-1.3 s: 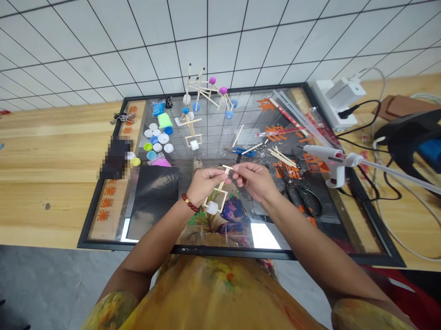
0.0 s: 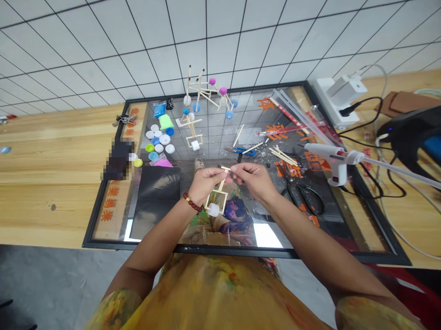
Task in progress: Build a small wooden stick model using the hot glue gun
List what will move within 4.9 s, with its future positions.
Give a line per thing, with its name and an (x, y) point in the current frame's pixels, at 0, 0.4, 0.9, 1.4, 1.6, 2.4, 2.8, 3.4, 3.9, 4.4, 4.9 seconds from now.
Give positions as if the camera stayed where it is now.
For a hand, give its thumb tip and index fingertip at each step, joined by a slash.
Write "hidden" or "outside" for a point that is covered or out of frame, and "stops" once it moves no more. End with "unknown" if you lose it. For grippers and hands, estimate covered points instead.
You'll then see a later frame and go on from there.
wooden stick handlebar fork with white cap wheel: (220, 191) (220, 185) (224, 189) (224, 191) (224, 191) (220, 180) (227, 171) (229, 171) (229, 171) (233, 172) (210, 170)
left hand: (233, 173)/(230, 174) (226, 166)/(225, 167) (230, 170)/(229, 171) (232, 174)/(229, 175) (232, 174)/(229, 174) (219, 161)/(219, 162) (215, 158)/(215, 152) (209, 162)/(208, 165) (197, 151)/(202, 162) (204, 157)/(205, 157) (213, 169)/(214, 163)
right hand: (231, 168)/(230, 172) (241, 161)/(232, 162) (234, 163)/(229, 160) (228, 167)/(229, 170) (228, 168)/(229, 170) (228, 171)/(224, 172) (232, 165)/(231, 168) (234, 162)/(241, 169) (239, 171)/(243, 176) (233, 163)/(237, 168) (207, 159)/(213, 163)

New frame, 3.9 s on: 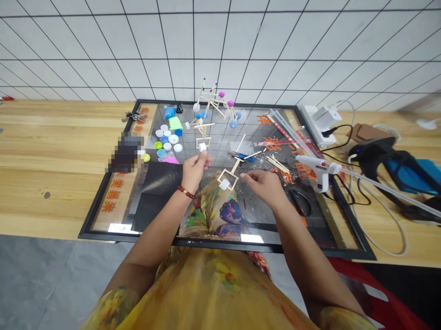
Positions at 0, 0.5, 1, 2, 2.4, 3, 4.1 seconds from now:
wooden stick handlebar fork with white cap wheel: (232, 173) (235, 175) (219, 168) (200, 155) (220, 165) (225, 170) (232, 191)
left hand: (209, 151)/(211, 162) (212, 158)/(212, 157) (224, 167)/(223, 162) (202, 151)/(199, 151) (224, 164)/(220, 163) (229, 169)/(225, 166) (244, 180)/(240, 180)
right hand: (241, 173)/(243, 179) (235, 166)/(238, 172) (217, 159)/(221, 163) unknown

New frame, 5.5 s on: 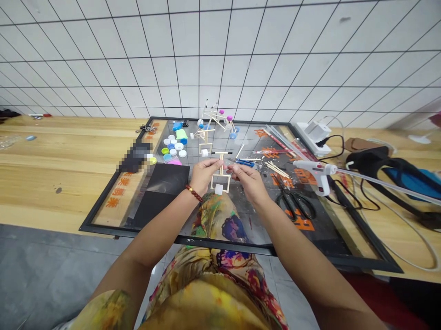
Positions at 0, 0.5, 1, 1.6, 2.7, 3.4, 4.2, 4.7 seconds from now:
wooden stick handlebar fork with white cap wheel: (221, 174) (228, 182) (231, 188) (231, 189) (226, 180) (224, 176) stops
left hand: (226, 160)/(224, 162) (236, 169)/(234, 172) (239, 170)/(238, 176) (241, 172)/(238, 179) (231, 165)/(229, 167) (229, 162)/(227, 163) (235, 168)/(232, 165) (231, 164)/(229, 166)
right hand: (232, 167)/(228, 167) (238, 163)/(236, 159) (234, 164)/(233, 166) (234, 166)/(234, 170) (239, 162)/(229, 168) (230, 170)/(224, 174) (228, 172)/(227, 173) (237, 165)/(236, 166)

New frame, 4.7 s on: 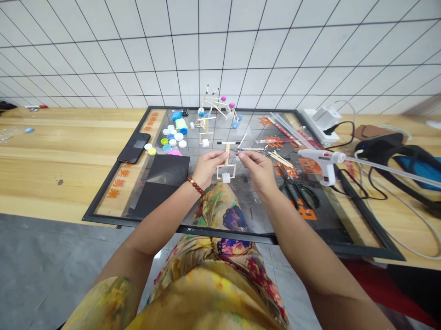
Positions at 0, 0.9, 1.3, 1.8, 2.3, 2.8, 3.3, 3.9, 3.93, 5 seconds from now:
wooden stick handlebar fork with white cap wheel: (227, 163) (235, 172) (236, 169) (233, 173) (233, 174) (223, 177) (221, 180) (221, 180) (222, 180) (233, 175)
left hand: (232, 153)/(230, 155) (241, 161)/(242, 160) (244, 164)/(241, 162) (241, 162)/(237, 167) (241, 165)/(237, 166) (228, 164)/(221, 172) (209, 151)/(207, 153) (219, 168)/(212, 174) (219, 170)/(212, 176) (230, 176)/(232, 179)
right hand: (238, 154)/(237, 155) (241, 159)/(238, 157) (238, 158)/(239, 156) (247, 150)/(240, 149) (245, 150)/(241, 150) (248, 148)/(243, 150) (237, 158)/(236, 160) (232, 169)/(232, 172) (232, 170)/(232, 174) (229, 162)/(235, 168)

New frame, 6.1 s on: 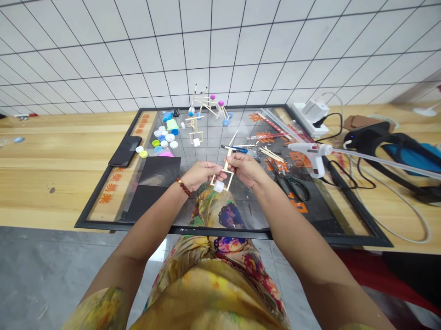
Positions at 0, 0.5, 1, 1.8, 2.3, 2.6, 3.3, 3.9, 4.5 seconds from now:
wooden stick handlebar fork with white cap wheel: (225, 170) (224, 168) (218, 171) (220, 176) (220, 176) (221, 177) (221, 179) (220, 177) (215, 175)
left hand: (225, 168)/(225, 171) (224, 163)/(228, 169) (222, 164)/(225, 168) (229, 169)/(228, 171) (230, 170)/(228, 172) (230, 171)/(228, 173) (232, 173)/(229, 174) (230, 170)/(228, 171) (220, 165)/(213, 175)
right hand: (223, 158)/(227, 162) (224, 156)/(226, 160) (221, 159)/(219, 162) (226, 153)/(225, 160) (226, 154)/(227, 158) (224, 156)/(227, 158) (224, 155)/(229, 160) (226, 153)/(223, 157) (239, 141)/(230, 147)

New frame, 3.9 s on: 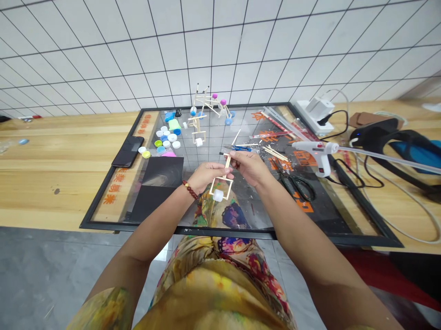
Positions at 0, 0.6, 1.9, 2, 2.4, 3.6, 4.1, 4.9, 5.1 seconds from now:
wooden stick handlebar fork with white cap wheel: (224, 177) (218, 175) (218, 178) (218, 178) (221, 172) (219, 174) (220, 175) (223, 165) (223, 165)
left hand: (234, 170)/(232, 171) (224, 164)/(217, 175) (213, 166)/(212, 157) (214, 167)/(212, 157) (215, 157)/(213, 150) (216, 150)/(216, 152) (218, 151)/(218, 153) (228, 168)/(228, 168) (229, 166)/(227, 169)
right hand: (230, 152)/(227, 156) (243, 140)/(234, 147) (223, 168)/(221, 173) (222, 168)/(220, 172) (221, 163)/(221, 163) (218, 164)/(220, 163) (218, 164)/(219, 163) (229, 153)/(231, 155) (229, 153)/(231, 154)

